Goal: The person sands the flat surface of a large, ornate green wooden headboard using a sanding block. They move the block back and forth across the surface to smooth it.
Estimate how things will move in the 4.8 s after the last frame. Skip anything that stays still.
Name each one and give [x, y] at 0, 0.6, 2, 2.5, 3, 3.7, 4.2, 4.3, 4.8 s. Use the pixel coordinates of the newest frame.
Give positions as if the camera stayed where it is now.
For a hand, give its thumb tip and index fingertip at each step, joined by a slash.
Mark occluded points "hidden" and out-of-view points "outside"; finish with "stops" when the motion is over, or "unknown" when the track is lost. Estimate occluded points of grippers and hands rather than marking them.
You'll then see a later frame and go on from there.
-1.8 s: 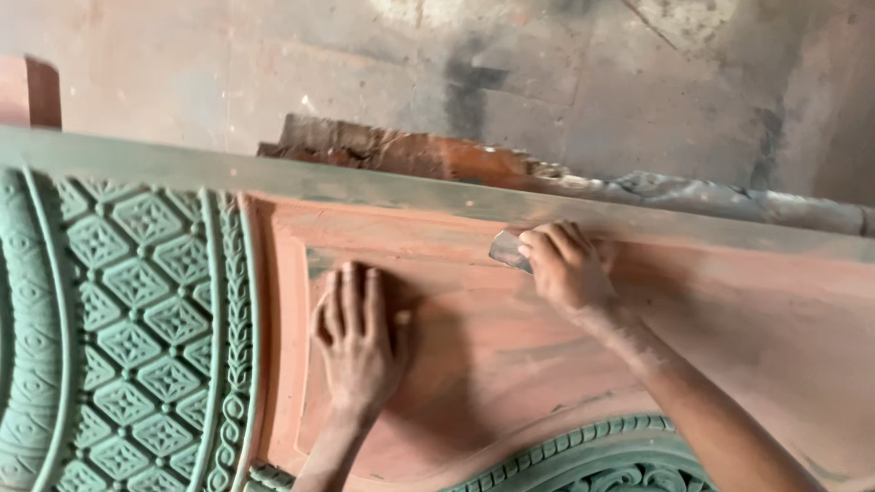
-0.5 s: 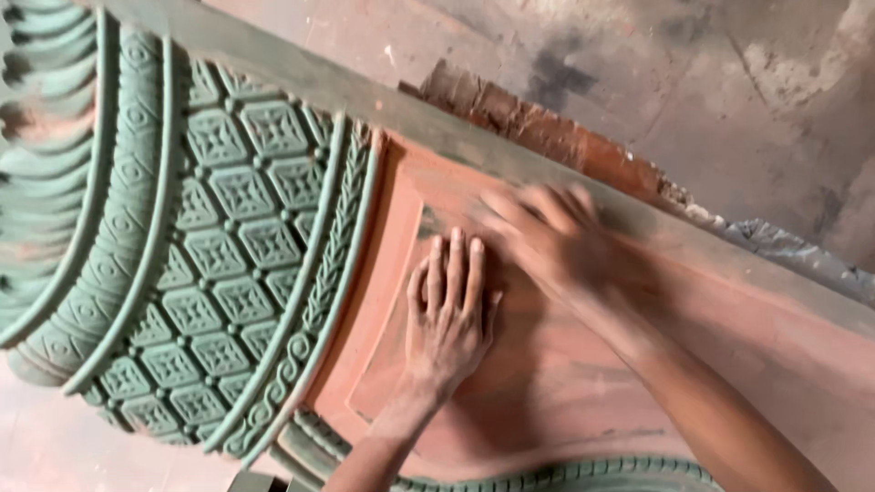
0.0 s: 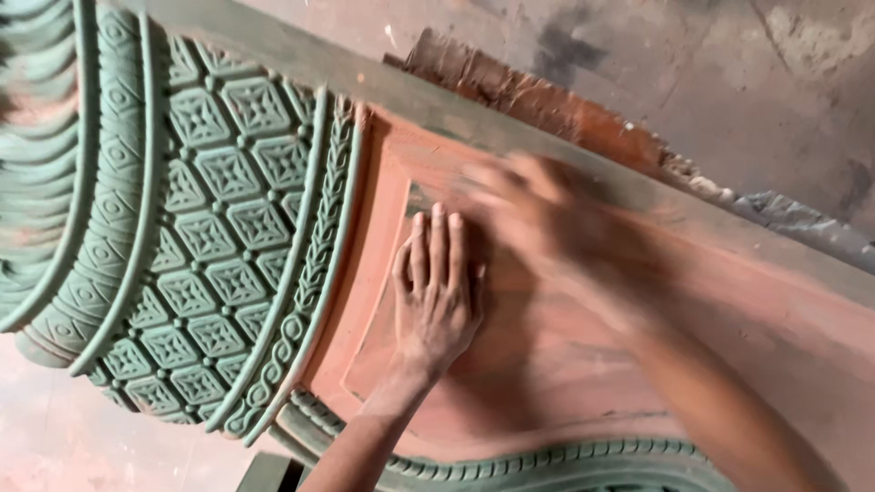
small grey piece of sandpaper: [466, 186] hidden [681, 327] [760, 307] [794, 319] [844, 336] [866, 331] outside outside
left hand: [476, 268]/[450, 220] [474, 265]/[458, 217] [677, 346]/[662, 324] [738, 312]/[724, 292] [819, 340]/[815, 331] [840, 344]/[840, 328] [855, 346]/[860, 311] [862, 350]/outside [865, 381]/outside
right hand: [486, 196]/[487, 182] [629, 264]/[630, 252] [704, 353]/[684, 347] [837, 377]/[867, 373] [864, 400]/[873, 389] outside outside outside outside

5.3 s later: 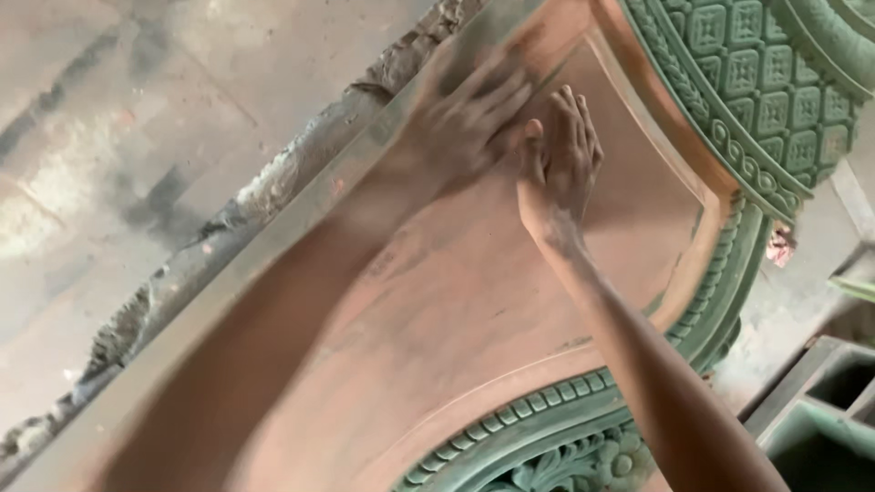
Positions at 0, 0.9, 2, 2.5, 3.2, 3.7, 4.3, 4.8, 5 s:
small grey piece of sandpaper: hidden hidden [603, 66] hidden hidden [496, 75] [348, 180] [175, 331] [184, 332]
left hand: [507, 146]/[517, 92] [542, 127]/[547, 82] [585, 113]/[594, 57] [571, 117]/[586, 49] [452, 223]/[472, 151] [480, 177]/[498, 104] [352, 286]/[361, 199] [232, 442]/[200, 356] [206, 437]/[193, 361]
right hand: [532, 128]/[556, 95] [585, 119]/[589, 93] [626, 97]/[639, 66] [626, 83]/[632, 57] [635, 55]/[637, 32] [631, 40]/[628, 18] [449, 188]/[464, 132] [345, 342]/[384, 286] [340, 346]/[376, 294]

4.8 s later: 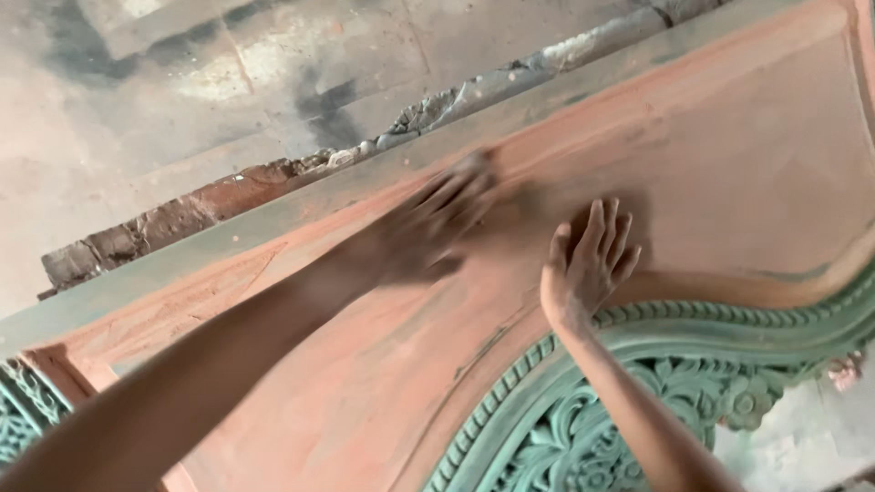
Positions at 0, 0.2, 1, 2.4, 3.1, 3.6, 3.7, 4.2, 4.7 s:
small grey piece of sandpaper: [477, 167] [464, 176] hidden [277, 276] [268, 266] [190, 299] [139, 323] [236, 288] [195, 316]
left hand: [466, 264]/[483, 190] [430, 263]/[459, 200] unknown
right hand: [565, 227]/[600, 202] [557, 230]/[589, 206] [553, 228]/[586, 205] [500, 253]/[556, 230] [233, 323]/[229, 287] [158, 359]/[139, 325] [133, 375]/[113, 345] [218, 341]/[206, 304] [223, 326]/[196, 309]

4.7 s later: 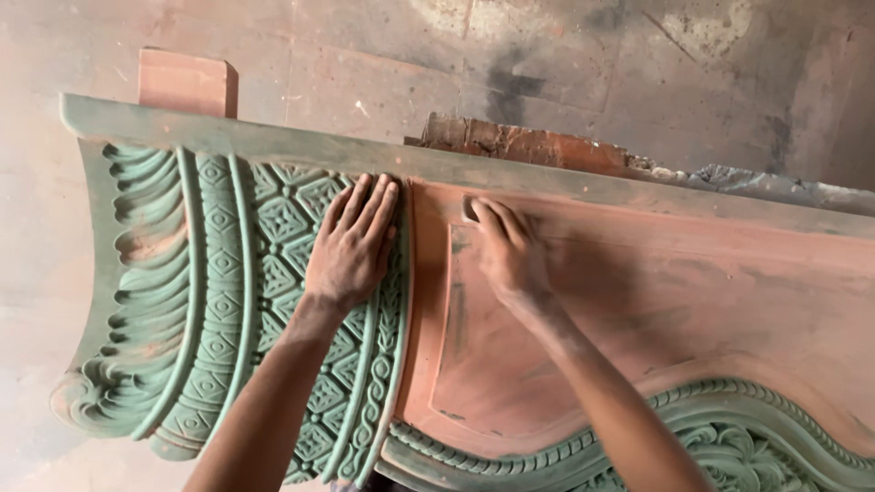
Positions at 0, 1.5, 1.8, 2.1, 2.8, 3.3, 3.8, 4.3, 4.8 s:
small grey piece of sandpaper: [472, 209] [421, 194] [425, 191] [424, 189] hidden hidden hidden [828, 235] [816, 239]
left hand: [391, 225]/[390, 179] [388, 221]/[385, 174] [392, 226]/[390, 180] [391, 228]/[389, 179] [398, 225]/[395, 179] [414, 229]/[412, 187] [595, 242]/[595, 208] [606, 248]/[606, 216] [680, 263]/[689, 229]
right hand: [488, 230]/[481, 205] [435, 208]/[429, 187] [440, 217]/[429, 192] [447, 212]/[432, 191] [487, 212]/[463, 185] [564, 228]/[562, 197] [757, 237]/[739, 218] [803, 246]/[802, 238] [815, 251]/[806, 230]

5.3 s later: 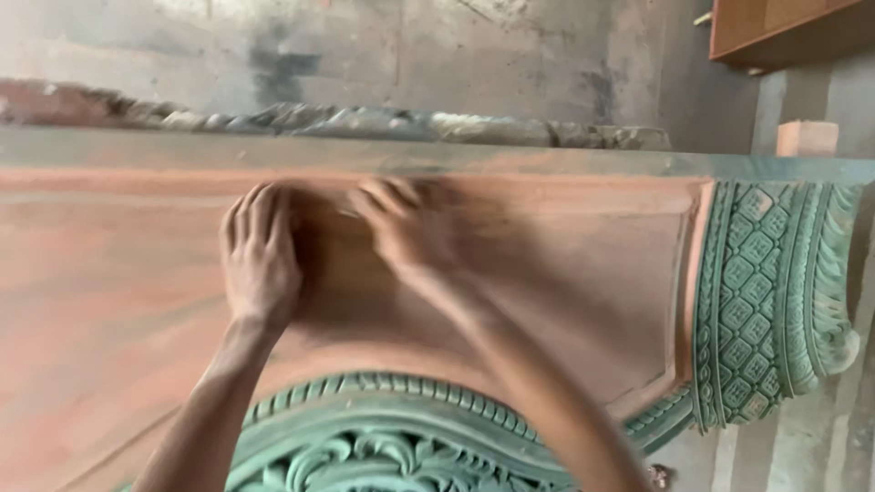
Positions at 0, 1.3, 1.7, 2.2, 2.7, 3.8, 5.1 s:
small grey piece of sandpaper: [349, 206] [703, 193] [678, 230] [690, 302] [685, 305] [679, 335] [674, 186]
left hand: [284, 233]/[278, 194] [603, 226]/[609, 191] [613, 224]/[620, 192] [624, 223]/[629, 191] [617, 225]/[623, 193] [609, 225]/[616, 195] [604, 225]/[613, 196]
right hand: [391, 202]/[377, 183] [702, 213]/[714, 191] [681, 255]/[691, 221] [688, 323]/[698, 284] [684, 322]/[697, 285] [673, 351]/[691, 319] [672, 213]/[678, 186]

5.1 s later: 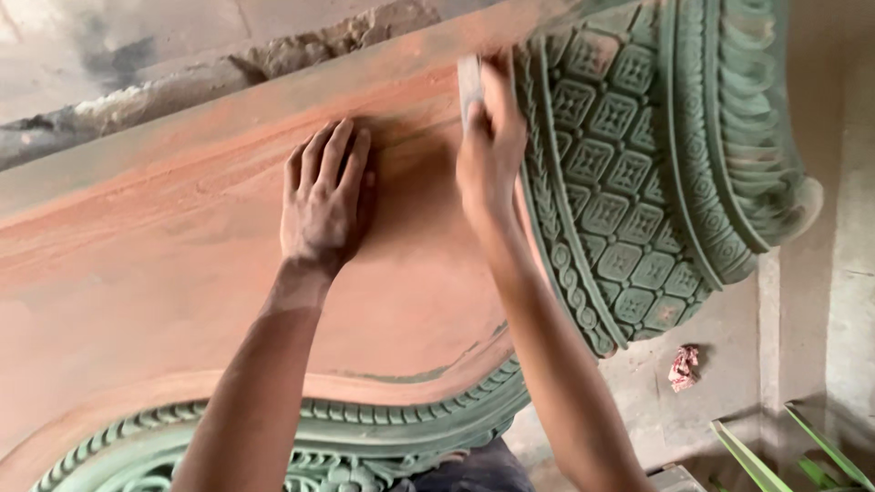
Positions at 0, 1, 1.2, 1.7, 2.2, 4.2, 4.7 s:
small grey piece of sandpaper: [470, 82] [455, 88] [452, 89] [434, 85] [428, 84] [303, 110] [303, 133]
left hand: [366, 171]/[361, 129] [362, 160]/[355, 116] stops
right hand: [480, 121]/[479, 80] [468, 124]/[426, 106] [493, 106]/[453, 84] [446, 86]/[429, 64] [438, 95]/[438, 80] [319, 113]/[341, 92] [310, 133]/[336, 112]

